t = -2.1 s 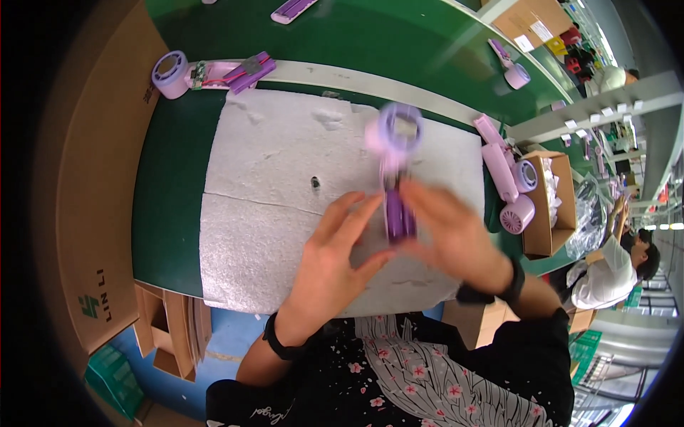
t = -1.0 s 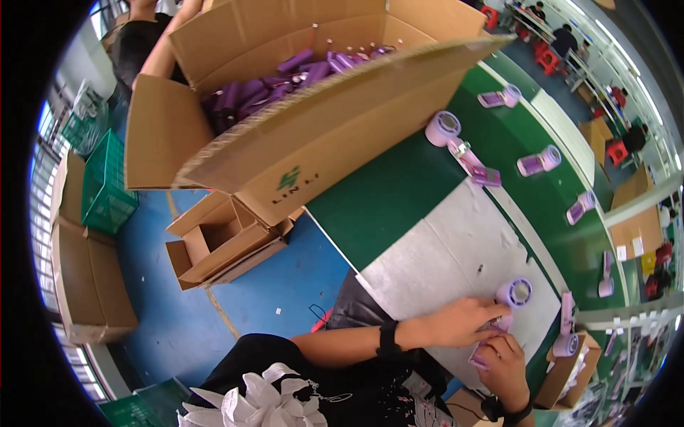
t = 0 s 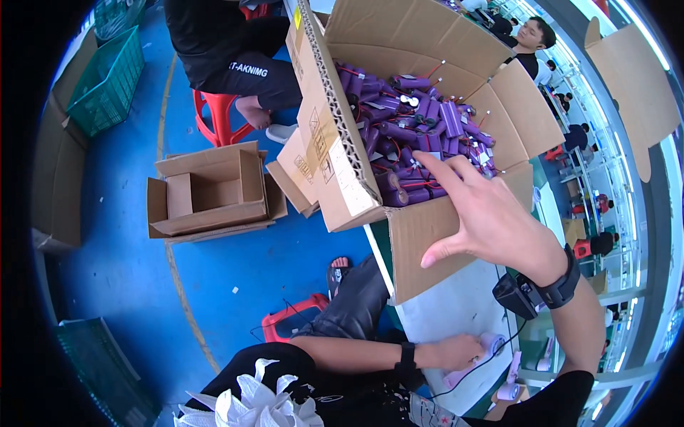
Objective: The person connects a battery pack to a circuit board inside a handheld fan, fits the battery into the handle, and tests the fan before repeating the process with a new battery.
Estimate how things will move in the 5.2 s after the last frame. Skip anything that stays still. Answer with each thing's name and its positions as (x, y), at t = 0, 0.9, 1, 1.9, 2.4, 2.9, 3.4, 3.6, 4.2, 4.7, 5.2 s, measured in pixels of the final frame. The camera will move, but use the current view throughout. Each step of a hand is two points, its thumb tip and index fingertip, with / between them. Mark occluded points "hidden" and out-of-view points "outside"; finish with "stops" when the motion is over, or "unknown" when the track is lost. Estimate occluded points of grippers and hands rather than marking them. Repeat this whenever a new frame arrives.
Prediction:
lilac handheld fan: (481, 355) (484, 356) (486, 357) (484, 358) (480, 362) (461, 377) (463, 370) (473, 361) (475, 358) (468, 356) (459, 358)
bunch of purple battery packs: hidden hidden hidden hidden (326, 93) (313, 93) (326, 86) (367, 91) (506, 110) (616, 255) (471, 252)
large cardboard box with flaps: (417, 144) (420, 163) (421, 164) (395, 167) (380, 173) (374, 165) (376, 161) (379, 160) (419, 151) stops
left hand: (470, 364)/(473, 360) (479, 364)/(475, 361) (480, 364)/(475, 361) (473, 366)/(471, 363) (468, 370)/(468, 367) (464, 368)/(462, 366) (463, 367)/(461, 365) (463, 369)/(464, 366) (463, 366)/(462, 364) (456, 365)/(459, 362) (450, 362)/(453, 359)
right hand: (425, 260)/(429, 160) (365, 120)/(357, 53) (354, 118)/(342, 56) (336, 107)/(324, 71) (341, 97)/(324, 69) (339, 99)/(325, 80) (347, 97)/(325, 81) (375, 102)/(351, 78) (516, 93)/(493, 45) (638, 273)/(642, 200) (455, 262)/(457, 231)

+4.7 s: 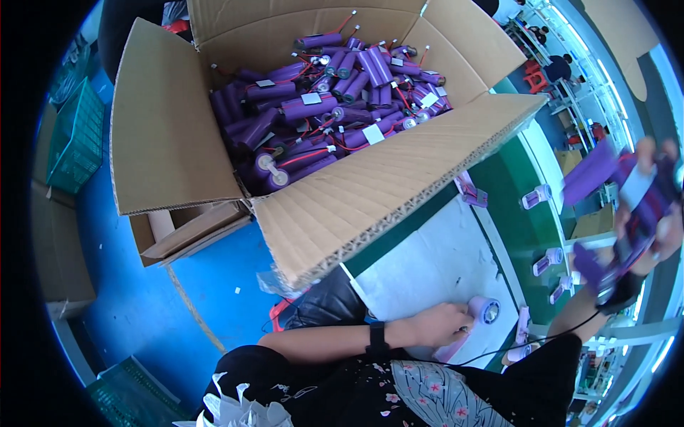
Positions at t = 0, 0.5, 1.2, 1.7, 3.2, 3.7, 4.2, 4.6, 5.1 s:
lilac handheld fan: (473, 323) (463, 327) (450, 331) (447, 316) (479, 307) stops
bunch of purple battery packs: (625, 208) (442, 214) (422, 194) stops
purple two-cell battery pack: hidden (456, 284) (453, 280) (539, 300) (474, 326) (472, 331) (466, 323) (469, 327) (466, 330)
left hand: (461, 335)/(464, 331) (454, 333)/(457, 328) (445, 333)/(452, 327) (431, 323)/(436, 318) (454, 319)/(471, 314) (468, 303)/(481, 298) (471, 302)/(479, 298) (473, 304)/(481, 300) (473, 306)/(482, 309)
right hand: (658, 233)/(650, 124) (431, 226)/(427, 190) (456, 295)/(455, 272) (524, 311)/(535, 285) (464, 318)/(480, 313) (460, 318)/(476, 316) (456, 312)/(473, 306) (460, 312)/(474, 308) (459, 317)/(472, 312)

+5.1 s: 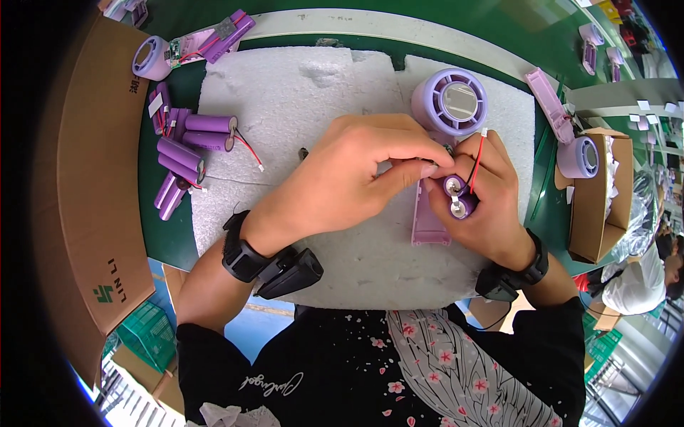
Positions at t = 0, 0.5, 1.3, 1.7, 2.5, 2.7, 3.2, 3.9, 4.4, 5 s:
purple two-cell battery pack: (457, 197) (469, 204) (495, 219) (493, 210) (489, 206) (490, 204) (489, 210) (490, 197) (497, 193) (498, 181)
left hand: (423, 167)/(444, 161) (404, 172)/(428, 167) (427, 199)/(439, 172) (428, 187)/(428, 176) (407, 191)/(433, 168) (411, 193)/(437, 165) (414, 188)/(440, 160) (418, 175)/(451, 147) (421, 168)/(448, 149) (419, 168)/(450, 145)
right hand: (432, 183)/(437, 172) (435, 198)/(451, 174) (459, 211)/(464, 205) (455, 188)/(460, 177) (452, 198)/(449, 186) (452, 196)/(448, 184) (451, 195)/(451, 188) (449, 179)/(466, 147) (454, 173)/(470, 135) (452, 172)/(461, 135)

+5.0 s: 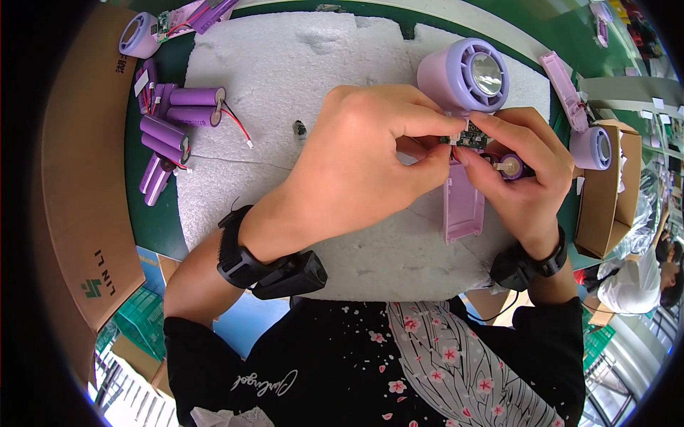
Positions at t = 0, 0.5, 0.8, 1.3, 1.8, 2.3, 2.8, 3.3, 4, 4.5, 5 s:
lilac handheld fan: (463, 133) (461, 127) (460, 127) (460, 128) (459, 128) (459, 127) (460, 125) (460, 125) (450, 121) (439, 122) (432, 126)
purple two-cell battery pack: (510, 167) (506, 165) (505, 164) (514, 166) (513, 170) (512, 172) (513, 176) (514, 163) (492, 181) (475, 185) (465, 187)
left hand: (425, 148)/(460, 125) (422, 146)/(452, 127) (420, 143)/(450, 127) (425, 155)/(459, 122) (425, 149)/(460, 119) (425, 149)/(458, 120) (431, 140)/(457, 116) (426, 140)/(476, 132) (417, 145)/(457, 130) (415, 155)/(448, 134) (402, 154)/(437, 136)
right hand: (460, 155)/(472, 114) (457, 152)/(469, 114) (457, 148)/(469, 113) (472, 147)/(480, 128) (476, 156)/(474, 133) (476, 154)/(473, 128) (475, 151)/(474, 125) (473, 150)/(492, 137) (496, 208)/(515, 175) (497, 203)/(501, 191) (488, 201)/(489, 189)

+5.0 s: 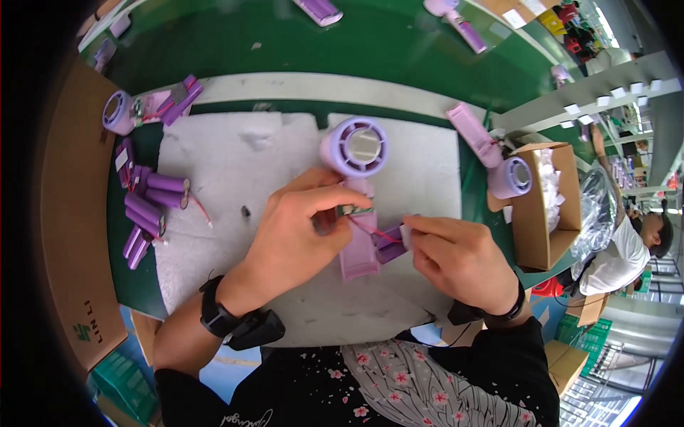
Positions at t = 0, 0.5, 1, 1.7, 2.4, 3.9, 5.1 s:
lilac handheld fan: (357, 195) (361, 200) (340, 216) (325, 205) (323, 205) (326, 211) (312, 213)
purple two-cell battery pack: (392, 242) (388, 241) (411, 235) (412, 255) (410, 268) (361, 255) (351, 252)
left hand: (335, 222)/(362, 203) (330, 222)/(358, 197) (351, 217)/(377, 195) (352, 221)/(377, 196) (355, 222)/(374, 196) (336, 219)/(369, 199) (347, 222)/(373, 198)
right hand: (419, 250)/(417, 240) (407, 252)/(411, 245) (553, 193)/(555, 181) (421, 272)/(403, 236) (429, 305)/(391, 232) (386, 289)/(372, 255) (374, 280)/(380, 256)

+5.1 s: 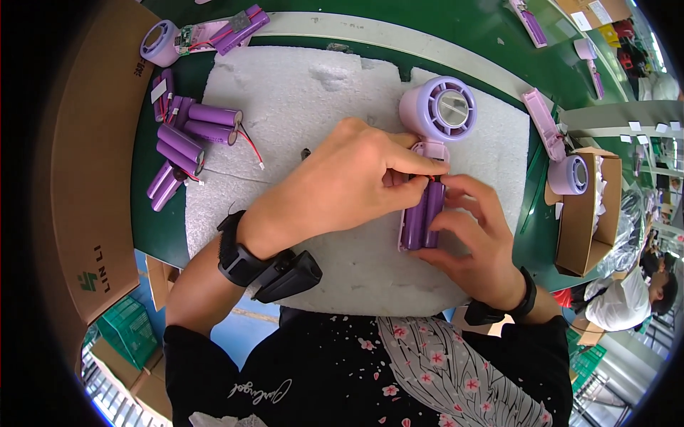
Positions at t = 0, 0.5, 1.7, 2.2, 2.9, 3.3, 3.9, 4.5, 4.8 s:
lilac handheld fan: (430, 162) (440, 177) outside stops
lilac handheld fan: hidden hidden outside outside (452, 152) (451, 157) (451, 156) (448, 179) (444, 209)
lilac handheld fan: outside outside outside outside outside outside (499, 69) (504, 216) (504, 216)
purple two-cell battery pack: (422, 216) (430, 230) outside stops
left hand: (409, 185)/(440, 165) (423, 216)/(446, 171) (406, 128)/(413, 91) (434, 134)/(440, 114) (447, 160)/(445, 140) (447, 170)/(448, 158) (446, 173)/(445, 160) (446, 172)/(451, 162) (454, 166)/(463, 153)
right hand: (419, 250)/(435, 225) (423, 217)/(440, 184) (448, 3)/outside outside (456, 85)/(490, 74) outside (532, 97)/(531, 92) (434, 149)/(405, 124) (324, 135)/(297, 137)

